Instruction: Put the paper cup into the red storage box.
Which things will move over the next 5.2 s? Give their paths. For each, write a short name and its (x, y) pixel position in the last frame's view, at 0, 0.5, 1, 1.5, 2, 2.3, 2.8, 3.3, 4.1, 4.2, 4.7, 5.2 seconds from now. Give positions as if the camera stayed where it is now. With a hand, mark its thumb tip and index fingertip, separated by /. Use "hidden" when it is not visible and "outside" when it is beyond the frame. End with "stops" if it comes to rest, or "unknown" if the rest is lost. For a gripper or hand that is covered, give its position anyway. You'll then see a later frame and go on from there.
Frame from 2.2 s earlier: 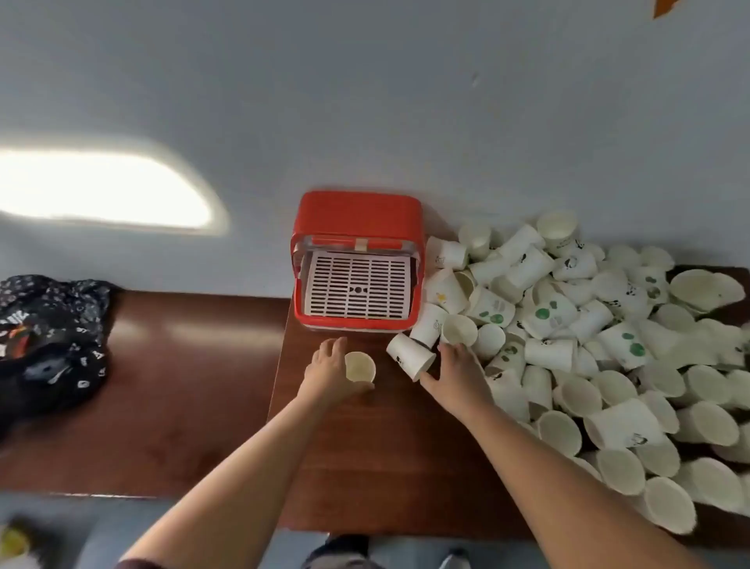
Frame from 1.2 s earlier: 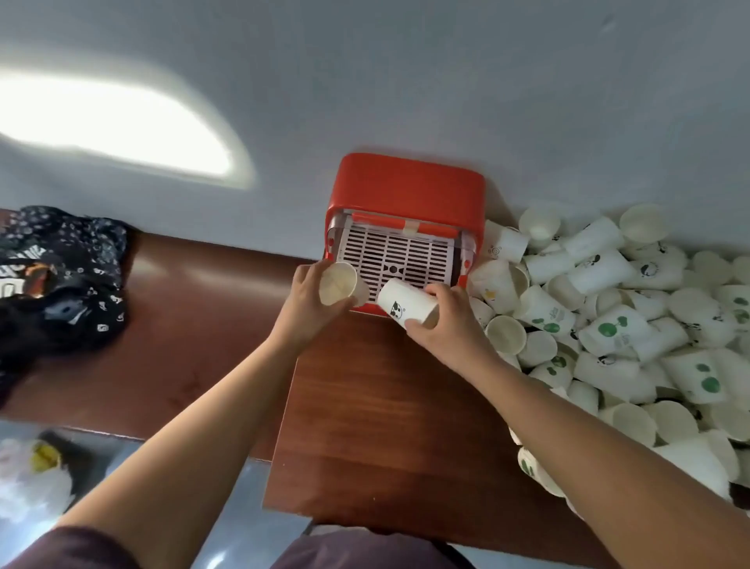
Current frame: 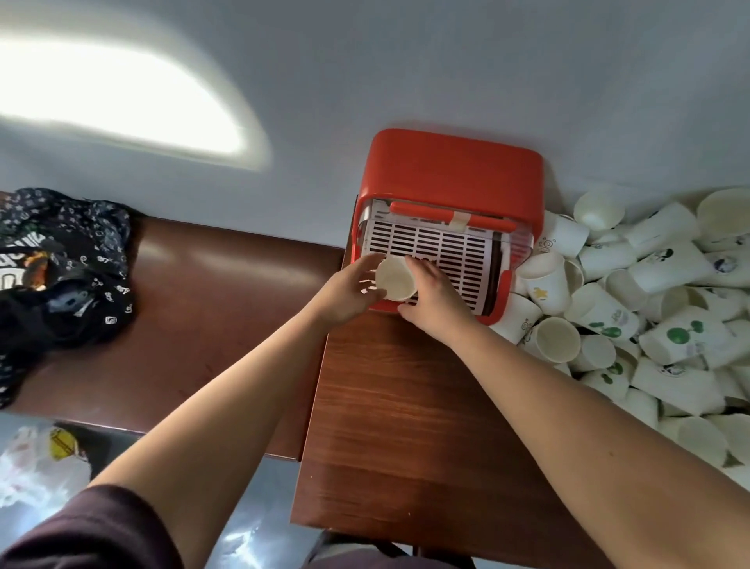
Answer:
white paper cup with line drawing: (555, 340) (555, 340) (555, 340) (563, 340) (532, 320) (475, 301) (387, 265) (389, 276) hidden hidden hidden hidden
white paper cup with green dots: (601, 311) (601, 311) (601, 311) (594, 311) (604, 313) (566, 292) (469, 292) (438, 285) (386, 273) (384, 275) (395, 279) (395, 279)
left hand: (383, 291)/(382, 259) (381, 287)/(375, 262) (536, 356)/(536, 310) (561, 364)/(566, 314) (535, 338)/(518, 291) (485, 318)/(462, 274) (403, 288)/(378, 241) (386, 299)/(376, 246) (384, 290)/(376, 248) (381, 293)/(372, 250) (419, 322)/(415, 306) (521, 389)/(561, 371)
right hand: (397, 306)/(407, 254) (421, 308)/(438, 272) (576, 367)/(603, 337) (605, 345)/(630, 312) (612, 338)/(645, 304) (562, 321)/(589, 278) (467, 308)/(490, 273) (433, 298)/(457, 266) (394, 290)/(402, 257) (394, 292)/(405, 258) (511, 330)/(518, 310) (587, 369)/(620, 333)

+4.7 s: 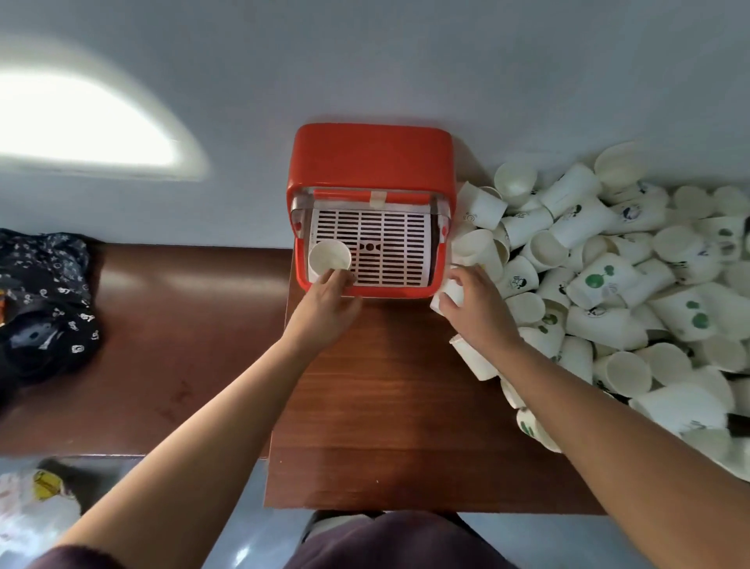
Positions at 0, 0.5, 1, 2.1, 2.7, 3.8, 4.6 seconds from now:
white paper cup with small lettering: (475, 357) (466, 354) (434, 348) (332, 238) (348, 262) hidden hidden
white paper cup with cartoon outline: (524, 310) (527, 307) (527, 298) (394, 266) (394, 265) (340, 261) (326, 256)
left hand: (357, 297)/(354, 283) (465, 349)/(500, 327) (453, 374)/(452, 331) (352, 251)/(322, 214) (348, 288)/(330, 236) (345, 285)/(331, 233) (347, 273)/(336, 248)
right hand: (443, 294)/(449, 275) (521, 321)/(546, 285) (533, 319)/(542, 284) (414, 269)/(422, 250) (415, 268)/(422, 253) (354, 255)/(359, 236) (397, 271)/(405, 252)

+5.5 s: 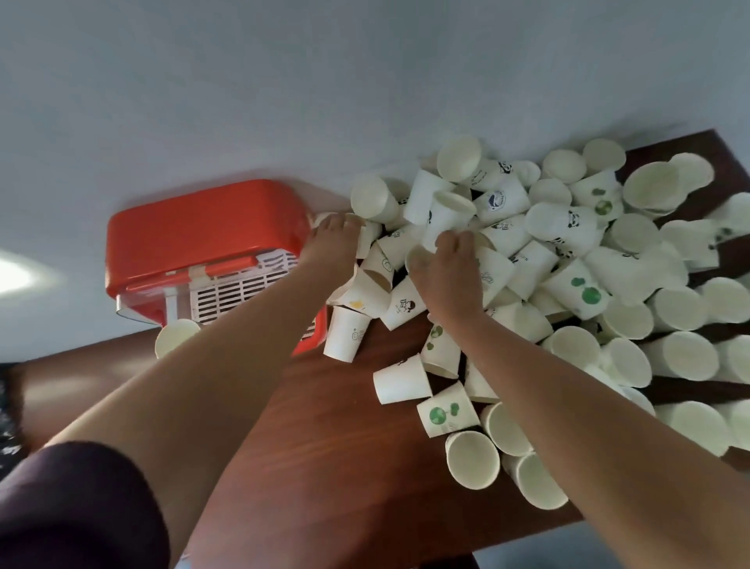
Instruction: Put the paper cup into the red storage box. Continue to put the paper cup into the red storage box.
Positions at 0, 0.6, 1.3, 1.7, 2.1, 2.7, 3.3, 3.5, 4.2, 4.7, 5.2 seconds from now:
white paper cup with faint drawing: (359, 235) (355, 237) (164, 356) (121, 360) (153, 352) (169, 346) hidden hidden hidden hidden hidden
white paper cup with panda print: (424, 260) (444, 214) (279, 332) (222, 340) (223, 347) (153, 340) (178, 344) (185, 340) stops
white paper cup with green globes: (472, 459) (472, 459) (472, 459) (472, 459) (472, 459) (472, 459) (472, 459) (472, 459) (472, 459) (458, 441) (454, 433)
left hand: (336, 255)/(356, 220) (369, 258)/(351, 211) (134, 363)/(166, 350) (106, 364)/(90, 351) (170, 368)/(138, 323) (180, 378)/(163, 330) (151, 347)/(172, 333) (164, 352)/(167, 329) (255, 415)/(257, 405) (396, 410)/(395, 365) (399, 417)/(377, 378)
right hand: (427, 250)/(439, 247) (430, 231)/(439, 231) (277, 340)/(295, 306) (215, 348)/(235, 312) (217, 356)/(237, 321) (153, 359)/(166, 309) (173, 371)/(176, 314) (184, 366)/(184, 310) (384, 411)/(404, 380) (448, 467)/(476, 411) (456, 479)/(469, 426)

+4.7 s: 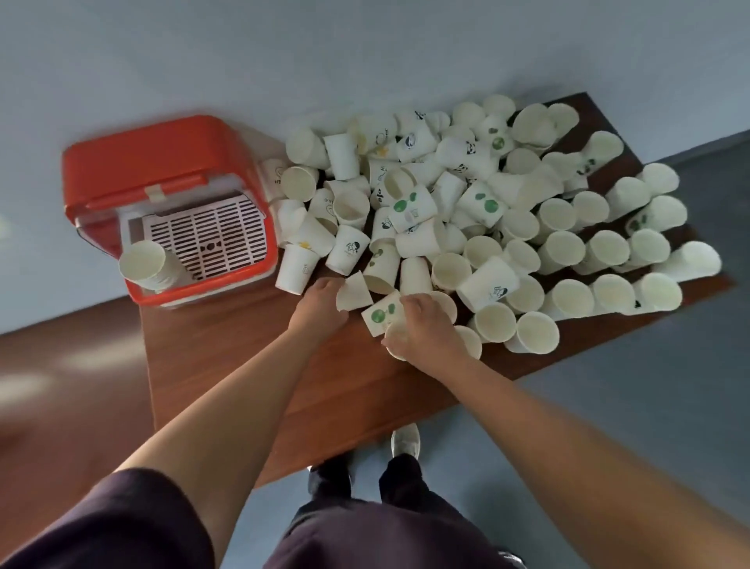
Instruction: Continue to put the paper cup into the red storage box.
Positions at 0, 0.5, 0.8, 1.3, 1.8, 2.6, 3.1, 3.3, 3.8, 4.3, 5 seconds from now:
white paper cup with panda and lettering: (354, 292) (346, 295) (309, 304) (279, 308) (210, 295) (94, 243) (133, 263) (117, 269) hidden hidden hidden
white paper cup with green globes: (397, 340) (397, 334) (384, 322) (331, 303) (254, 302) (161, 230) (123, 232) (120, 243) (122, 248) (140, 261) (142, 267)
left hand: (342, 313)/(340, 279) (345, 319)/(325, 293) (314, 325)/(293, 308) (284, 333)/(261, 303) (205, 277)/(199, 277) (126, 253)/(81, 233) (143, 283)/(119, 254) (118, 276)/(117, 258) (100, 255)/(112, 246) (110, 267)/(117, 250) (288, 339)/(288, 329)
right hand: (384, 343)/(405, 301) (392, 353)/(401, 314) (380, 341)/(388, 301) (326, 315)/(332, 269) (244, 308)/(232, 261) (158, 239)/(167, 197) (122, 247)/(133, 203) (124, 269)/(112, 216) (118, 272)/(117, 214) (139, 279)/(145, 238) (370, 317)/(377, 287)

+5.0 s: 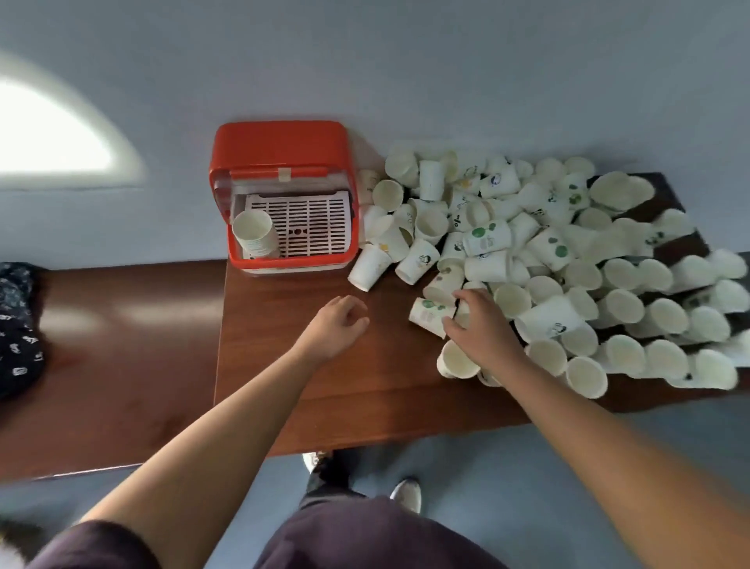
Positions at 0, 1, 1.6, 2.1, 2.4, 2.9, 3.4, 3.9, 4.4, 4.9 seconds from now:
white paper cup: (457, 360) (456, 357) (295, 264) (237, 213) (253, 225) (241, 238) hidden hidden hidden hidden
white paper cup with blue logo: (490, 378) (499, 374) (375, 273) (292, 203) (266, 196) (244, 210) (252, 219) stops
left hand: (366, 321)/(365, 313) (462, 379)/(452, 332) (309, 284)/(280, 247) (252, 224)/(219, 192) (264, 243)/(245, 208) (225, 211)/(236, 207) (239, 224)/(238, 210) (282, 272)/(285, 274) (367, 271)/(351, 268) (382, 276)/(364, 263)
right hand: (445, 319)/(454, 295) (490, 387)/(506, 353) (372, 287)/(388, 251) (293, 218)/(310, 181) (267, 212)/(281, 173) (250, 225)/(254, 186) (250, 232)/(265, 199) (367, 261)/(380, 239) (389, 242)/(396, 207) (388, 238)/(394, 232)

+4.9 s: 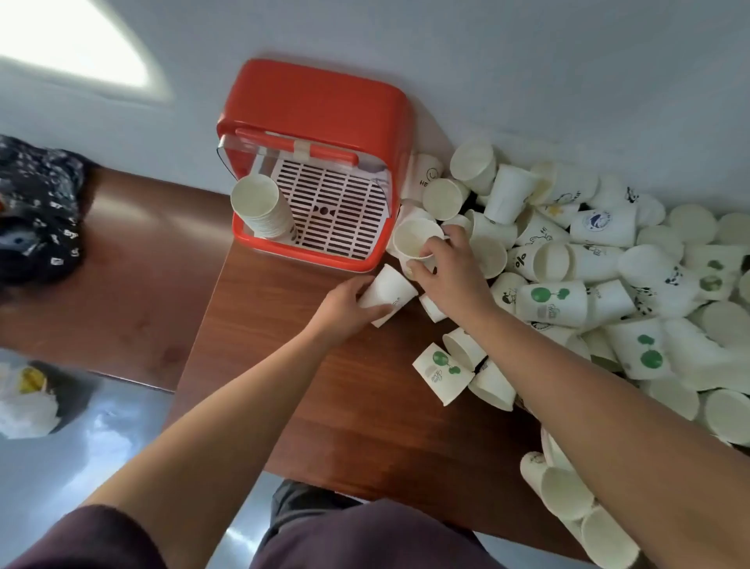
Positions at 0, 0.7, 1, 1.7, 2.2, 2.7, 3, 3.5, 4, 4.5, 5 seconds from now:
plain white paper cup: (388, 293) (236, 226) (205, 166) (260, 204) hidden hidden hidden hidden hidden hidden hidden
white paper cup with yellow print: (417, 241) (300, 212) (291, 187) (262, 161) (242, 182) (266, 187) (269, 170) (268, 158) stops
white paper cup with small panda: (434, 306) (434, 306) (434, 306) (434, 306) (434, 306) (434, 306) (434, 306) (434, 306) (434, 306) (434, 306) (436, 279)
left hand: (391, 308)/(379, 279) (234, 223)/(217, 185) (214, 189)/(183, 142) (250, 230)/(237, 162) (208, 181)/(234, 183) (235, 190)/(247, 181) (246, 184)/(254, 163) (252, 187)/(258, 155) (290, 240)/(300, 237) (411, 288)/(418, 270) (434, 290)/(413, 279)
right hand: (413, 265)/(425, 257) (282, 214)/(299, 213) (257, 186)/(316, 138) (231, 178)/(270, 138) (207, 198)/(251, 155) (253, 209)/(276, 181) (259, 184)/(277, 163) (272, 168)/(280, 166) (378, 267)/(386, 249) (446, 315)/(460, 298) (450, 304)/(444, 294)

